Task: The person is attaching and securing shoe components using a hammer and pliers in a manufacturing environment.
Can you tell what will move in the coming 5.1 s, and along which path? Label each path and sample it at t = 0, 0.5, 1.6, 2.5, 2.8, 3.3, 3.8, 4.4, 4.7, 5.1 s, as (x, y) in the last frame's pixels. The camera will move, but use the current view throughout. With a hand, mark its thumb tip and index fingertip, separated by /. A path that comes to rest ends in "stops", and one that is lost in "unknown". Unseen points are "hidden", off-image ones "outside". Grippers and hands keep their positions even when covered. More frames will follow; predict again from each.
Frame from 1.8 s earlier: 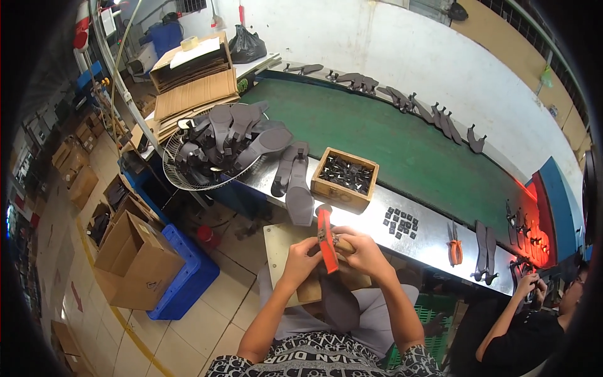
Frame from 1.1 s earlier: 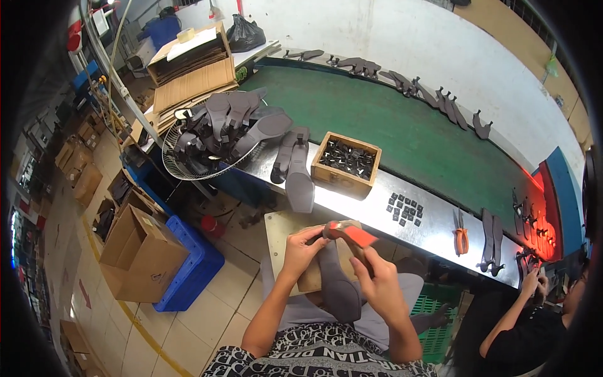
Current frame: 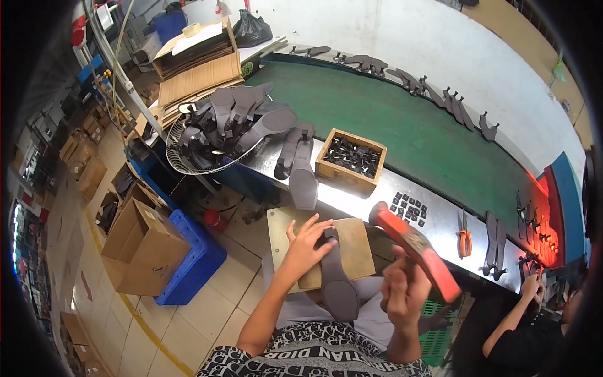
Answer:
red-headed hammer: (411, 256) (350, 246) (354, 259) stops
orange-handled pliers: (464, 238) (464, 238) (469, 229) (401, 305) (394, 305) (394, 310) (391, 312) stops
dark heeled shoe sole: (336, 281) (327, 333) (347, 337) (349, 340) (348, 342) (345, 348) (344, 349) (345, 354) stops
left hand: (334, 246)/(330, 224) (341, 310)/(331, 310) (362, 315)/(350, 318) (366, 321)/(347, 322) (366, 323)/(347, 324) (363, 327)/(345, 328) (364, 323)/(366, 339) (362, 330)/(361, 346) (361, 331)/(360, 346) (358, 329)/(359, 342)
right hand: (396, 270)/(395, 248) (357, 263)/(357, 243) (465, 231)/(474, 230) (407, 330)/(403, 327) (404, 330)/(402, 325) (406, 335)/(407, 327) (402, 338)/(407, 331) (408, 336)/(406, 325) (405, 336)/(409, 328) (402, 337)/(410, 332)

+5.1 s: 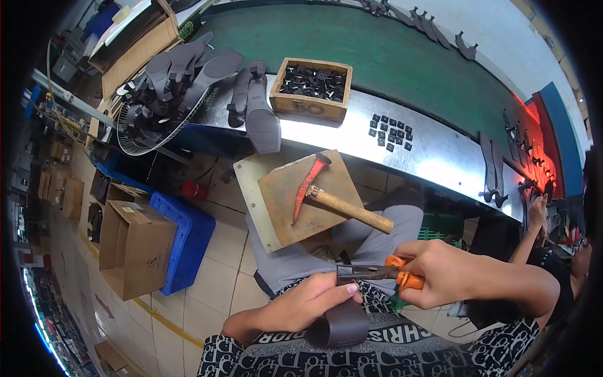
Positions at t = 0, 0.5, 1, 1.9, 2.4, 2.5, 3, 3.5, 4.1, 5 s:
red-headed hammer: (333, 202) (333, 202) (333, 202) (333, 202) (333, 202) (333, 202) (333, 202) (329, 192) (411, 194) (440, 185)
orange-handled pliers: (388, 272) (386, 276) (388, 275) (460, 158) stops
dark heeled shoe sole: (343, 320) (334, 328) (336, 327) (325, 295) (332, 319) (332, 321) (330, 325) (336, 277) (328, 220) (289, 179)
left hand: (354, 288)/(358, 301) (351, 296)/(354, 314) (353, 294)/(357, 311) (331, 262)/(341, 281) (348, 290)/(357, 303) (347, 293)/(355, 305) (344, 294)/(353, 308) (333, 253)/(340, 252) (309, 194)/(298, 172) (259, 140)/(256, 134)
right hand: (408, 290)/(416, 281) (406, 293)/(413, 283) (414, 289)/(415, 280) (338, 252)/(328, 238) (357, 275)/(326, 278) (356, 277)/(325, 280) (351, 269)/(319, 266) (346, 208)/(356, 199) (371, 232)/(363, 219) (430, 212)/(421, 217)

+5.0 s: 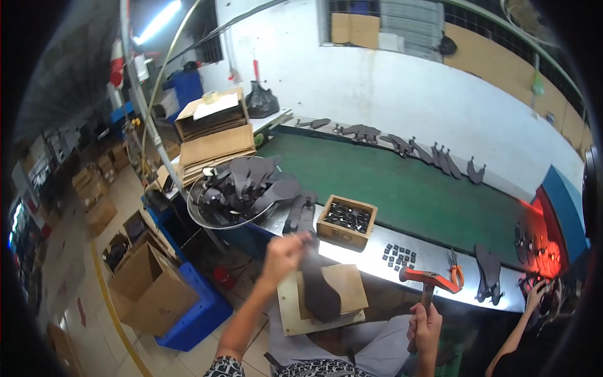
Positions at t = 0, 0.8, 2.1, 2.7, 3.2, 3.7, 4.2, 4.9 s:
red-headed hammer: (429, 287) (399, 335) (404, 336) (405, 337) (406, 344) (417, 336) (442, 336) (412, 305)
dark heeled shoe sole: (318, 283) (300, 208) stops
dark heeled shoe sole: hidden (492, 264) (330, 269) (355, 299) (356, 288) stops
small black heel tip: hidden hidden hidden hidden hidden hidden (391, 327) (364, 322)
left hand: (306, 248)/(305, 244) (435, 262)/(442, 249) (322, 270)/(335, 258) (332, 266)/(350, 259) (343, 210)/(340, 208) (370, 194)/(367, 192) (381, 326)/(386, 319) (349, 329)/(361, 325)
right hand: (419, 306)/(413, 312) (390, 343)/(382, 349) (399, 342)/(391, 353) (399, 344)/(390, 354) (387, 350)/(387, 358) (400, 343)/(388, 343) (402, 346)/(410, 326) (369, 331)/(370, 315)

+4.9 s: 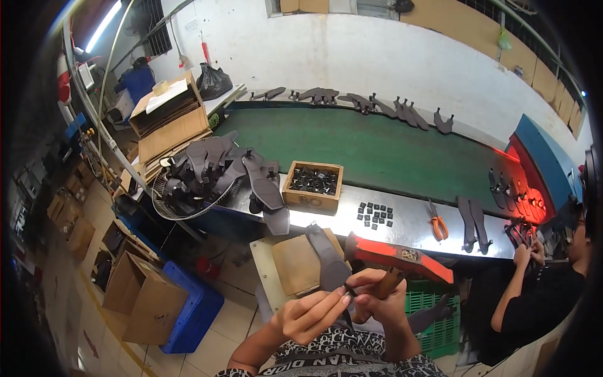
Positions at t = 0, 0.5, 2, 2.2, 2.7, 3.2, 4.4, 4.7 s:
red-headed hammer: (396, 267) (373, 252) (304, 242) (309, 231) (326, 241) (341, 257) (301, 263) (301, 263)
dark heeled shoe sole: (328, 257) (328, 257) (323, 291) (322, 289) (323, 291) (324, 291) (331, 338) (335, 340)
small black heel tip: (348, 291) (334, 274) hidden hidden hidden (312, 248) (323, 295) (327, 296)
left hand: (334, 301)/(344, 297) (319, 285)/(332, 280) (312, 251)/(309, 241) (311, 248)/(309, 241) (313, 248)/(312, 240) (319, 263)/(293, 228) (325, 309)/(330, 308) (329, 310)/(327, 313)
right hand: (354, 300)/(353, 283) (340, 281)/(337, 269) (320, 249)/(306, 235) (320, 245)/(314, 231) (333, 264)/(332, 243) (341, 274)/(339, 254) (327, 284)/(316, 273) (328, 295)/(320, 281)

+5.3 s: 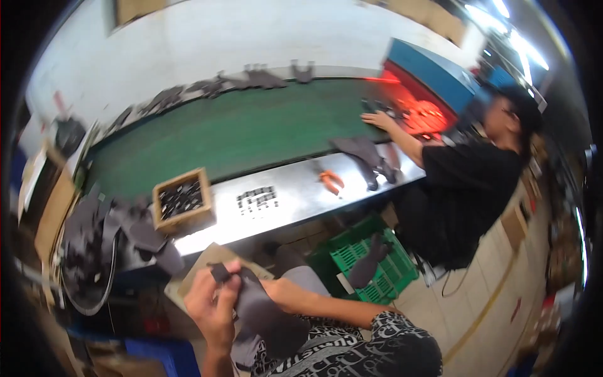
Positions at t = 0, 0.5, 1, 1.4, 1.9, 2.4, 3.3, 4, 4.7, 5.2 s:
red-headed hammer: hidden hidden (283, 294) (326, 277) (326, 247) (338, 268) (278, 217) (261, 235) (335, 236) (303, 287)
dark heeled shoe sole: (261, 316) (370, 269) stops
dark heeled shoe sole: (358, 151) (358, 151) (316, 205) (254, 280) (224, 257) (232, 284) stops
small black heel tip: hidden hidden hidden hidden hidden hidden (186, 189) (247, 302) (286, 329) hidden
left hand: (243, 281)/(242, 268) (387, 222)/(380, 201) (381, 160)/(377, 149) (226, 233)/(218, 219) (212, 211)/(207, 206) (198, 189)/(194, 183) (188, 185)/(183, 183) (221, 294)/(221, 290) (259, 300)/(296, 299) (229, 303)/(269, 286)
right hand: (260, 302)/(257, 289) (280, 310)/(274, 295) (297, 309)/(301, 297) (324, 291)/(328, 292) (307, 262)/(317, 268) (304, 275)/(311, 280) (265, 233)/(260, 239) (235, 287)/(227, 282) (313, 272)/(307, 271) (288, 320)/(277, 308)

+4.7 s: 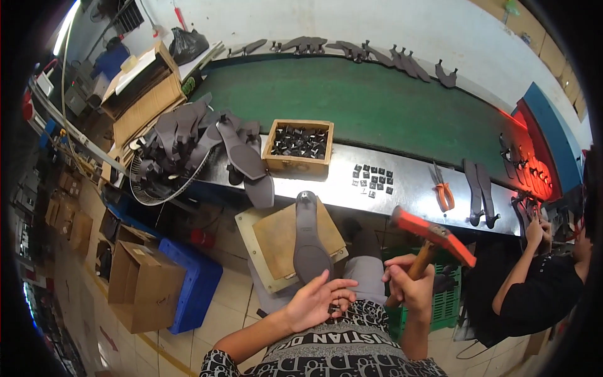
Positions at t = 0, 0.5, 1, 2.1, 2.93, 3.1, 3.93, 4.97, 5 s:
red-headed hammer: (429, 245) (377, 279) (351, 296) (297, 191) (300, 204) (296, 202) (321, 226) hidden hidden
dark heeled shoe sole: (309, 240) (309, 240) (309, 240) (317, 263) (322, 266) (322, 265) (318, 265) hidden hidden
small black heel tip: (334, 309) hidden hidden hidden hidden hidden (300, 221) hidden hidden
left hand: (326, 271)/(359, 286) (301, 263)/(345, 262) (305, 256)/(344, 261) (300, 222)/(291, 215) (301, 222)/(297, 209) (302, 222)/(299, 209) (307, 234)/(296, 209) (292, 269)/(292, 255) (287, 270)/(288, 260)
right hand: (391, 269)/(387, 265) (343, 302)/(340, 287) (343, 302)/(340, 292) (301, 213)/(300, 206) (306, 220)/(305, 211) (307, 220)/(305, 209) (331, 256)/(333, 237) (229, 253)/(217, 243) (237, 250)/(224, 242)

